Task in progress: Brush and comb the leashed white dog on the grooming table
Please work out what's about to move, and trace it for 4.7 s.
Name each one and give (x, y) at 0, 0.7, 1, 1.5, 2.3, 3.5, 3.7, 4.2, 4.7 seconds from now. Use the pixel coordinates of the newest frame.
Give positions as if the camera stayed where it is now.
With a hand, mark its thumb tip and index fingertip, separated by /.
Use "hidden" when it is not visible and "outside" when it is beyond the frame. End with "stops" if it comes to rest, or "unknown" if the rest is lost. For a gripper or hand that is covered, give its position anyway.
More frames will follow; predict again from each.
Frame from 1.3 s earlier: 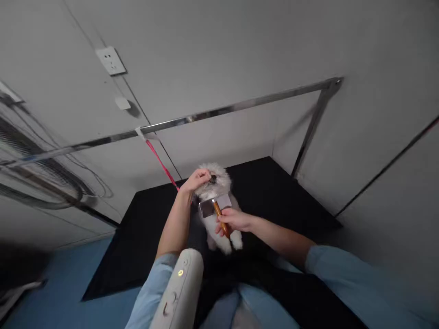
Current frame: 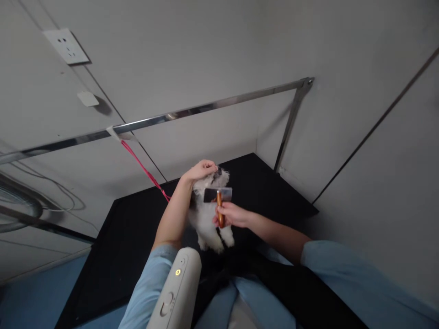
slicker brush with wooden handle: (219, 201) (214, 208) (214, 201) (213, 193) (212, 180) (207, 167) (206, 170) (208, 194) (211, 228)
left hand: (220, 169)/(213, 173) (215, 172)/(208, 177) (209, 173)/(204, 178) (200, 168)/(193, 173) (203, 164)/(198, 169) (196, 163)/(194, 168) (195, 163)/(192, 167) (201, 164)/(196, 169) (201, 164)/(196, 169)

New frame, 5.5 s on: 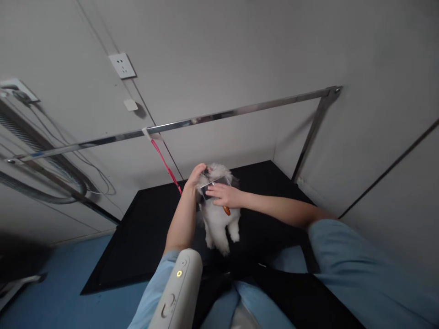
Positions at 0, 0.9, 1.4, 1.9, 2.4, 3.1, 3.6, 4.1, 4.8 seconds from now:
slicker brush with wooden handle: (215, 196) (222, 228) (207, 203) (221, 196) (238, 187) (212, 190) (216, 200) (229, 190) (221, 225)
small white dog: (219, 206) (214, 203) (206, 202) (212, 205) (219, 208) (213, 209) (214, 216) stops
left hand: (209, 165)/(205, 171) (186, 169)/(188, 176) (182, 169)/(181, 178) unknown
right hand: (217, 213)/(217, 215) (217, 233)/(217, 233) (211, 222)/(208, 225) (230, 260)/(231, 262) (238, 173)/(239, 177) (210, 179)/(213, 180) (216, 180)/(217, 179) (223, 189)/(225, 188) (219, 205)/(221, 203)

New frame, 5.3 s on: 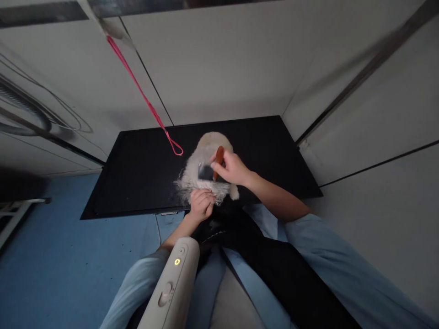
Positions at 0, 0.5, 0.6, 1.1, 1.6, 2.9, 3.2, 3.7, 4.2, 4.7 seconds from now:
slicker brush with wooden handle: (214, 168) (229, 146) (215, 176) (215, 159) (222, 147) hidden (218, 158) (217, 165) (217, 170) (216, 156)
right hand: (212, 159)/(213, 155) (221, 149)/(223, 146) (215, 158)/(218, 154) (212, 155)/(215, 152) (217, 148)/(220, 145) unknown

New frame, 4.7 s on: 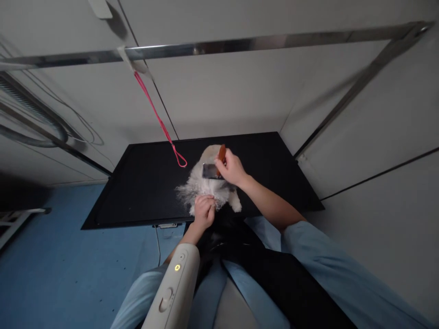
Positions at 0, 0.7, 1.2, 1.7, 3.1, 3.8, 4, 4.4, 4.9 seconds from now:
slicker brush with wooden handle: (217, 167) (214, 179) (216, 180) (228, 149) (231, 157) (218, 187) (223, 174) (221, 184) (223, 191)
left hand: (213, 204)/(216, 205) (214, 205)/(218, 207) (213, 207)/(217, 208) (213, 204)/(217, 206) (200, 184)/(199, 177) (213, 207)/(216, 205) (213, 208)/(213, 200) (208, 209)/(211, 208) (198, 201)/(199, 205)
right hand: (212, 162)/(214, 160) (213, 164)/(216, 162) (215, 166)/(217, 164) (221, 152)/(223, 151) (228, 152)/(231, 153) (219, 169)/(221, 168) (222, 171)/(222, 170) (223, 175)/(225, 175) (232, 177)/(233, 176)

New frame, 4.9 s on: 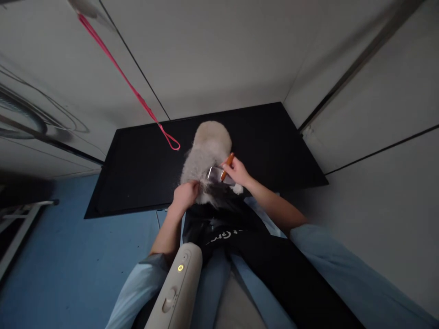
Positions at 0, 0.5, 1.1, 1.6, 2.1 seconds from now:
slicker brush with wooden handle: (222, 173) (246, 165) (212, 172) (225, 162) (222, 167)
left hand: (197, 185)/(198, 189) (204, 189)/(208, 184) (195, 198)/(199, 192) (199, 198)/(202, 193) (197, 192)/(198, 191)
right hand: (231, 157)/(232, 157) (242, 167)/(243, 166) (213, 173)/(214, 170) (218, 169)/(219, 166) (219, 171)/(220, 169)

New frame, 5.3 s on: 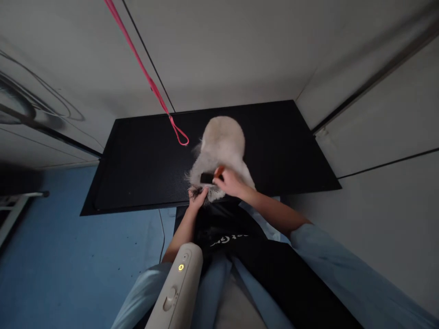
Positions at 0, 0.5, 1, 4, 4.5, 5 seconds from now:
slicker brush with wooden handle: (213, 177) (215, 168) (218, 171) (235, 153) (236, 150) (223, 171)
right hand: (217, 172)/(219, 168) (216, 173)/(217, 170) (219, 172)/(220, 169) (233, 157)/(234, 156) (235, 154)/(237, 153) (226, 164)/(228, 162)

